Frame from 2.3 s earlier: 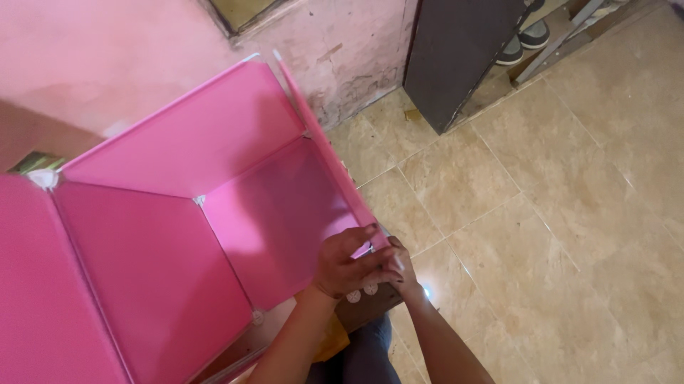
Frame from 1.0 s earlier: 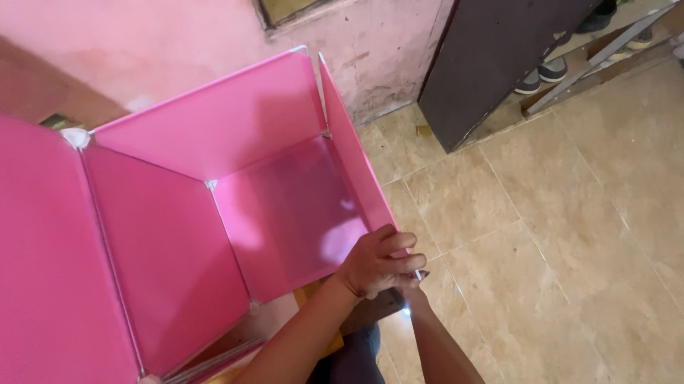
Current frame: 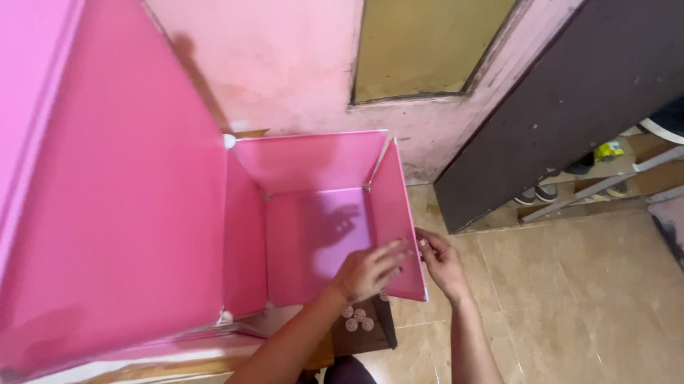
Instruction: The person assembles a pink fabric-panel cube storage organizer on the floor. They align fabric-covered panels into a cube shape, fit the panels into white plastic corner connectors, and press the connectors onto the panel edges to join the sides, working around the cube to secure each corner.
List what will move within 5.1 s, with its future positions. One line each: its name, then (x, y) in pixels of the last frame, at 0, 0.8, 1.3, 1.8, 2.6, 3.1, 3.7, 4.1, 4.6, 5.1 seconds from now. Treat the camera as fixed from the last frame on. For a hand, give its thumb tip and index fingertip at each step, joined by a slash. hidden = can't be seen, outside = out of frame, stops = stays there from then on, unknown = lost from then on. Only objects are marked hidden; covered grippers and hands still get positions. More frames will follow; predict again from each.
white round plastic connector: (347, 311) hidden hidden (398, 177) hidden hidden (407, 134) (399, 131) (395, 136) (394, 137)
left hand: (398, 271)/(408, 254) (347, 256)/(353, 250) (342, 233)/(347, 228) (351, 170)/(354, 149) (382, 149)/(375, 132) (389, 155)/(373, 130) (373, 151)/(375, 131) (365, 166)/(375, 134) stops
right hand: (420, 240)/(415, 229) (344, 310)/(342, 299) (339, 294)/(337, 285) (386, 179)/(401, 178) (387, 158)/(390, 162) (391, 163)/(394, 166) (400, 138)/(403, 133) (400, 132)/(396, 125) (395, 137)/(390, 133) (394, 138)/(389, 134)

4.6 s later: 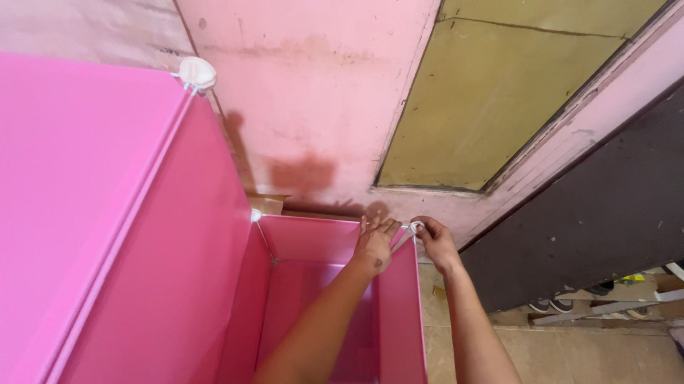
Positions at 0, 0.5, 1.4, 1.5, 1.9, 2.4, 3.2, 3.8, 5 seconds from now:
pink fabric side panel: (401, 318) (401, 318) (401, 318) (405, 323) (404, 330) stops
left hand: (385, 247)/(397, 222) (383, 247)/(399, 221) (390, 244)/(400, 221) (396, 238)/(401, 219) (422, 230)/(420, 225) (423, 230)/(420, 231) (420, 227)/(422, 230) stops
right hand: (416, 227)/(411, 221) (415, 227)/(411, 222) (411, 241)/(425, 224) (410, 259)/(417, 253) (412, 266)/(413, 267) (411, 269)/(413, 268) (412, 271)/(415, 271) (412, 270)/(414, 270) (413, 265)/(416, 271)

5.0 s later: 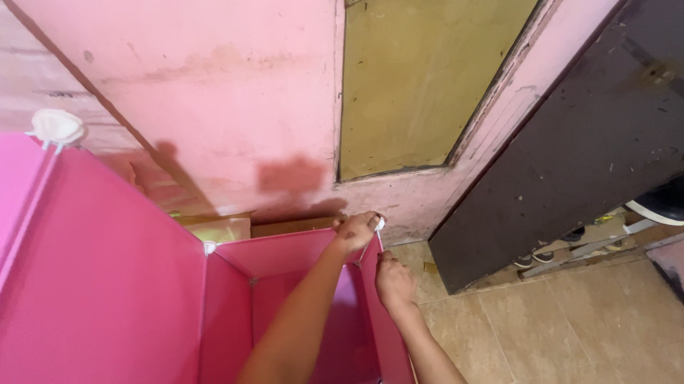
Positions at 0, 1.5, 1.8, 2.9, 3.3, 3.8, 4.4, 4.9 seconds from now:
pink fabric side panel: (385, 325) (374, 320) (372, 318) (368, 331) (363, 348) (356, 346) stops
white round plastic connector: (379, 223) (369, 228) (367, 226) (363, 237) stops
left hand: (377, 217)/(382, 221) (351, 228)/(347, 232) (350, 228)/(347, 232) (347, 311)/(350, 286) outside/(341, 379) outside outside outside
right hand: (380, 257)/(386, 262) (369, 227)/(369, 216) (368, 228)/(367, 221) (377, 315)/(378, 290) outside/(389, 358) outside outside outside

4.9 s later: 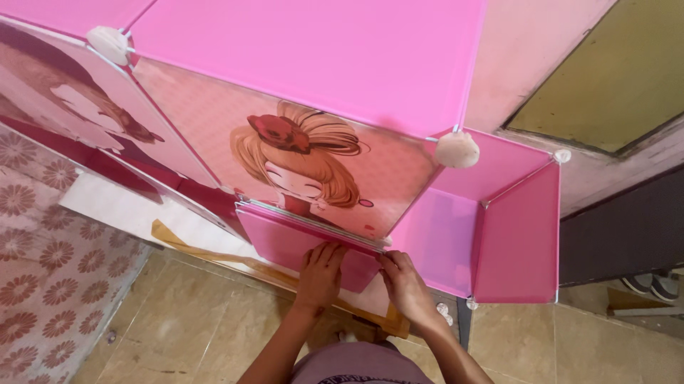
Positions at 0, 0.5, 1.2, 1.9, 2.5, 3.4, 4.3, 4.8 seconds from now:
pink square fabric panel: (299, 247) (306, 273) (430, 286) (559, 274) (503, 230) (497, 215) (491, 210) (491, 211)
left hand: (337, 268)/(345, 248) (346, 278)/(348, 275) (450, 273)/(467, 255) (454, 244)/(435, 208) (459, 243)/(419, 197) (435, 284)/(451, 215) (436, 265)/(461, 260) (434, 265)/(459, 259)
right hand: (382, 272)/(379, 257) (378, 291)/(376, 284) (495, 302)/(486, 293) (663, 283)/(671, 262) (581, 228)/(582, 215) (570, 206)/(572, 193) stops

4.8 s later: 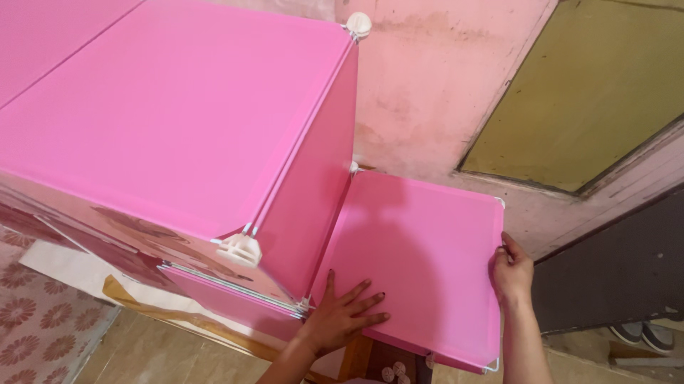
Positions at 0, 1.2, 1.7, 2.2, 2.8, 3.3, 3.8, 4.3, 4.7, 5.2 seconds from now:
left hand: (363, 324)/(386, 316) (367, 318)/(385, 311) (366, 325)/(384, 312) (365, 330)/(384, 318) (365, 334)/(386, 322) (366, 339)/(388, 326) (366, 339)/(386, 326) (363, 336)/(386, 323) (402, 316)/(404, 303) (490, 207)/(491, 204)

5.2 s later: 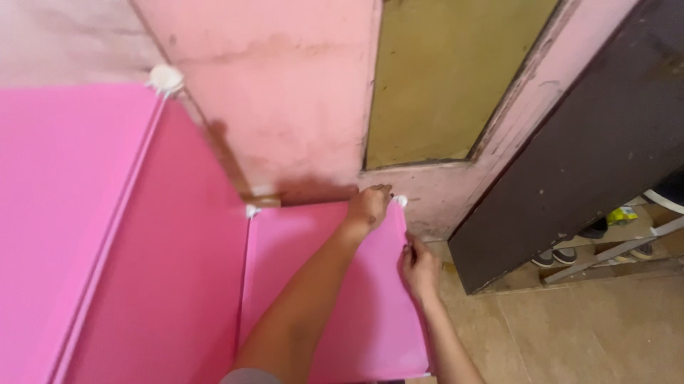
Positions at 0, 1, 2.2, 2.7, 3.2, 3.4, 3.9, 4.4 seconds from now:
pink square fabric panel: (331, 293) (331, 293) (329, 291) (330, 290) (328, 290) (335, 287) (329, 286) (330, 276)
left hand: (389, 197)/(390, 193) (402, 200)/(396, 202) (403, 196)/(395, 201) (403, 198)/(399, 201) (392, 227)/(395, 204) (398, 263)/(404, 240) (425, 355)/(434, 331) (429, 358)/(432, 347)
right hand: (408, 247)/(408, 232) (409, 253)/(407, 238) (407, 252)/(405, 238) (405, 249)/(404, 235) (403, 248)/(406, 237) (411, 258)/(413, 246) (430, 324)/(420, 312) (397, 374)/(398, 375)

